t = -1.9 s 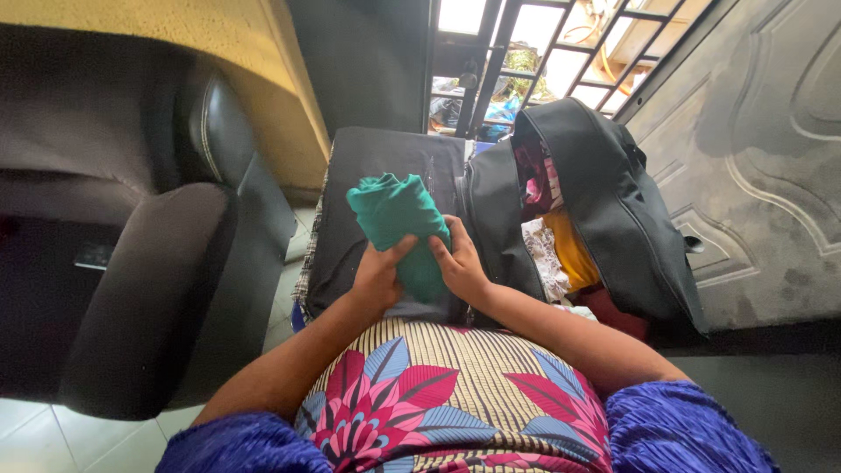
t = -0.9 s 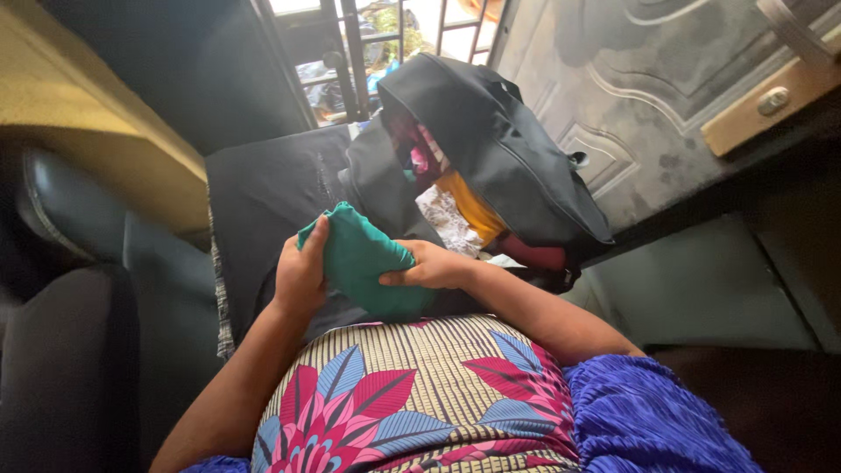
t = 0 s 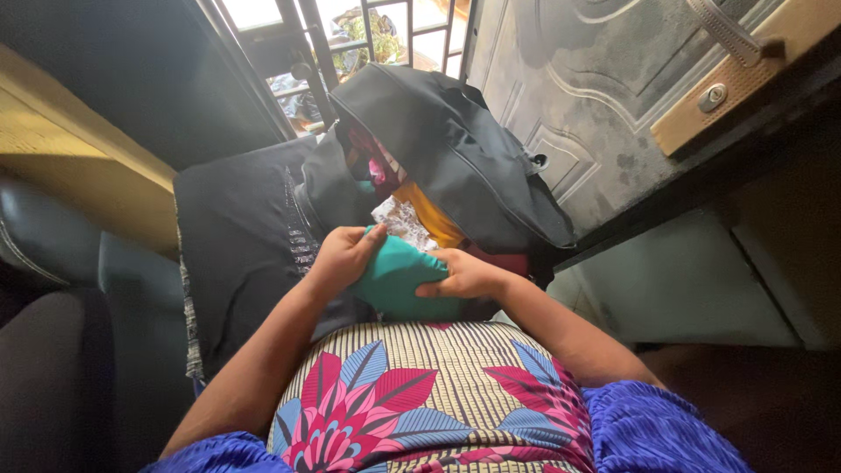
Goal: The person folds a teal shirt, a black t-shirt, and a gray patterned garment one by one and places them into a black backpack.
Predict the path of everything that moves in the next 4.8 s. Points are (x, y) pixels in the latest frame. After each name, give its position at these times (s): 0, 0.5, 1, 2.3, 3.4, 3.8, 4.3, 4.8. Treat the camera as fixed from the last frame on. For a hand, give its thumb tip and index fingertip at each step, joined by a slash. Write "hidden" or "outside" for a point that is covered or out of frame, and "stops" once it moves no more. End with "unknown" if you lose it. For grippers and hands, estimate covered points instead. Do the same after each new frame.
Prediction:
teal shirt: (401, 279) (479, 205) (374, 220) hidden hidden hidden hidden hidden
black t-shirt with silver print: (252, 256) (252, 256) (252, 256) (252, 256) (252, 256) (217, 250) (244, 257) (195, 253)
black backpack: (440, 184) (401, 193) (413, 189) (388, 195) stops
left hand: (382, 230)/(385, 251) (327, 236)/(350, 222) (301, 247)/(302, 246) (355, 294)/(369, 239) (189, 351)/(185, 337) (230, 380)/(228, 365) (207, 380)/(212, 375) (240, 369)/(236, 326)
right hand: (421, 295)/(408, 276) (494, 210)/(482, 208) (391, 209)/(381, 221) (351, 210)/(341, 180) (284, 274)/(268, 263) (326, 355)/(317, 347) (356, 306)/(359, 305) (287, 268)/(274, 257)

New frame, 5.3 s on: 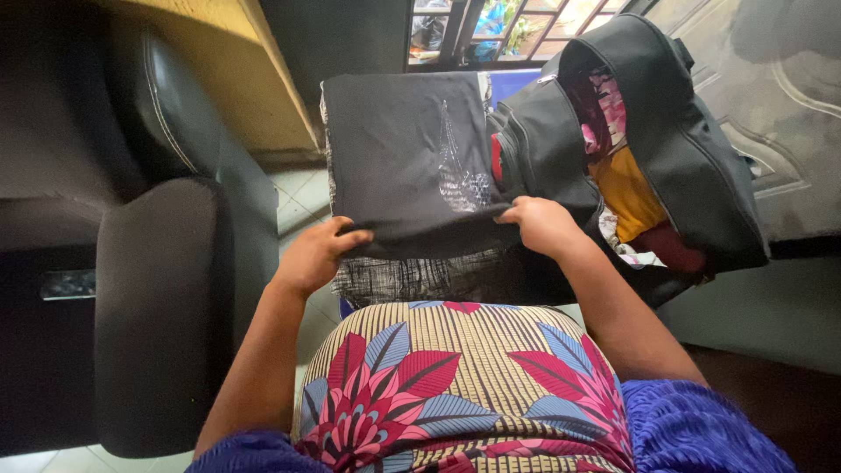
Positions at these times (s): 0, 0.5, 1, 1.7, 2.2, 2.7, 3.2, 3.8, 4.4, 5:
black t-shirt with silver print: (410, 168) (412, 161) (410, 174) (410, 134) (410, 184) (414, 206) (422, 188) (433, 64) (421, 191) (423, 215)
left hand: (332, 254)/(365, 235) (320, 248)/(323, 241) (306, 258)/(315, 243) (306, 214)/(316, 203) (320, 267)/(327, 254) (324, 281)/(333, 268) (327, 193)/(322, 194) (268, 42)/(268, 7) (341, 277)/(346, 266) (334, 311)/(342, 298)
right hand: (522, 224)/(501, 221) (520, 244)/(537, 225) (515, 243)/(527, 233) (537, 199)/(541, 193) (527, 246)/(527, 237) (547, 249)/(540, 240) (530, 193)/(526, 188) (593, 63)/(605, 46) (554, 259)/(548, 247) (551, 286)/(542, 278)

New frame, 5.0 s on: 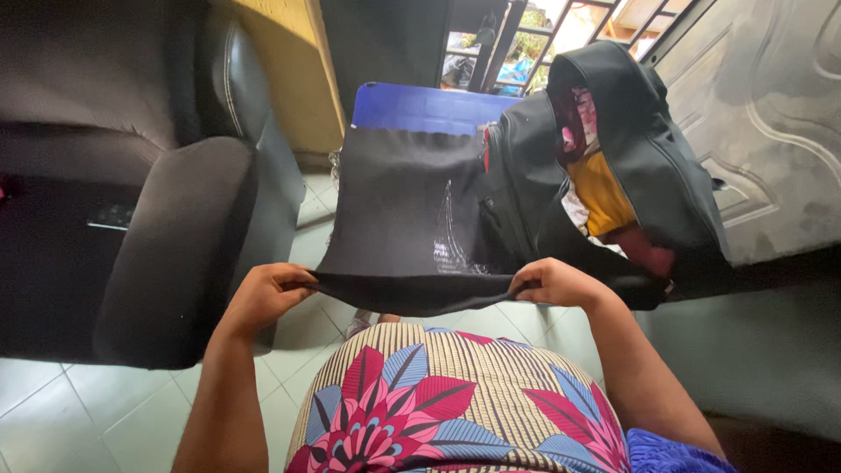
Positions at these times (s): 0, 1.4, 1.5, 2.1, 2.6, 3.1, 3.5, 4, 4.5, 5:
black t-shirt with silver print: (410, 221) (405, 214) (406, 212) (405, 208) (402, 201) (392, 217) (395, 227) (393, 206) (405, 213) (410, 208)
left hand: (306, 294)/(316, 283) (346, 168)/(338, 146) (349, 182)/(340, 156) (337, 271)/(326, 274) (331, 242)/(334, 250) (305, 258)/(302, 258) (302, 262)/(289, 254) (301, 212)/(290, 179) (262, 159)/(262, 145) (218, 186)/(229, 172)
right hand: (521, 302)/(513, 293) (475, 172)/(465, 143) (462, 181)/(465, 149) (470, 252)/(484, 248) (474, 241)/(474, 243) (469, 258)/(479, 256) (476, 277)/(484, 266) (496, 227)/(490, 200) (586, 163)/(567, 158) (590, 143)/(569, 143)

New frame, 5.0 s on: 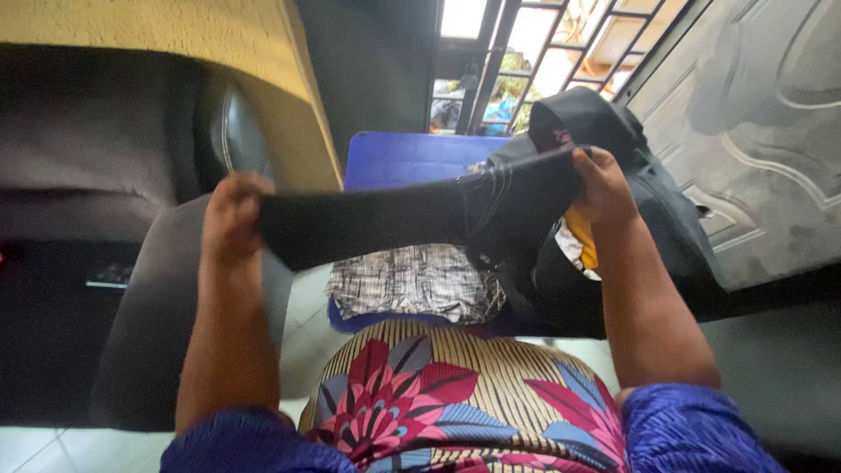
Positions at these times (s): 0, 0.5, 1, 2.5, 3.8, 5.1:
black t-shirt with silver print: (420, 219) (432, 195) (439, 231) (433, 197) (441, 248) (448, 232)
left hand: (248, 206)/(257, 193) (383, 167)/(382, 159) (441, 206)/(439, 192) (370, 177)/(372, 154) (403, 236)/(403, 217) (417, 253)/(399, 189)
right hand: (578, 155)/(560, 156) (496, 160)/(494, 174) (457, 208)/(443, 206) (492, 196)/(509, 174) (502, 227)/(472, 215) (505, 227)/(512, 190)

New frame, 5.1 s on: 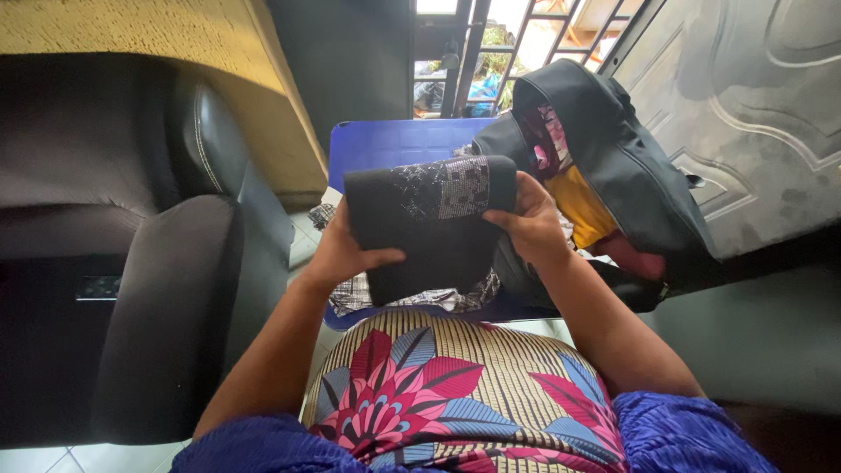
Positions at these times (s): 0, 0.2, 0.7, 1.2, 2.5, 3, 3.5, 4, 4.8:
black t-shirt with silver print: (428, 226) (426, 223) (425, 228) (428, 237) (373, 208) (424, 225) (492, 260) (516, 254) (446, 253)
left hand: (398, 250)/(374, 185) (397, 237)/(371, 184) (389, 237)/(369, 188) (385, 223)/(366, 180) (350, 223)/(356, 194) (416, 248)/(415, 214) (429, 227)/(480, 232) (496, 280)/(478, 233) (447, 266)/(454, 216)
right hand: (487, 217)/(492, 177) (482, 214)/(489, 178) (479, 223)/(474, 201) (471, 227)/(468, 191) (434, 249)/(420, 239) (433, 262)/(439, 221) (494, 308)/(481, 250) (532, 253)/(505, 235) (481, 217)/(442, 218)

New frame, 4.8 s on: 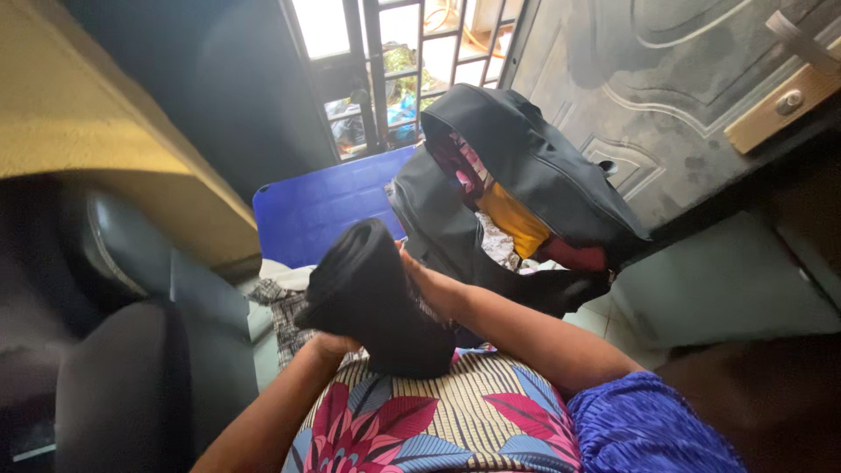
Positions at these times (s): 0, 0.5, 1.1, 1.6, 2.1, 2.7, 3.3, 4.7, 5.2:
black t-shirt with silver print: (378, 300) (461, 264) (537, 181) (472, 216) (466, 238) (454, 228) (460, 264) stops
gray patterned garment: (286, 313) (286, 313) (286, 313) (286, 313) (286, 313) (286, 313) (286, 313) (329, 316) (318, 327)
black backpack: (513, 204) (513, 204) (494, 185) (494, 185) (485, 189) (486, 183) (484, 196) stops
left hand: (379, 314)/(379, 258) (411, 286)/(421, 234) (457, 251)/(447, 240) (422, 262)/(418, 232) (434, 268)/(433, 240) (437, 269)/(437, 242) (367, 291)/(367, 273) (293, 359)/(289, 337) (246, 365)/(241, 348)
right hand: (409, 249)/(375, 259) (444, 285)/(419, 286) (530, 186)/(506, 196) (451, 233)/(446, 228) (442, 246)/(450, 205) (436, 275)/(421, 252) (451, 215)/(443, 218) (445, 316)/(442, 300) (451, 327)/(434, 311)

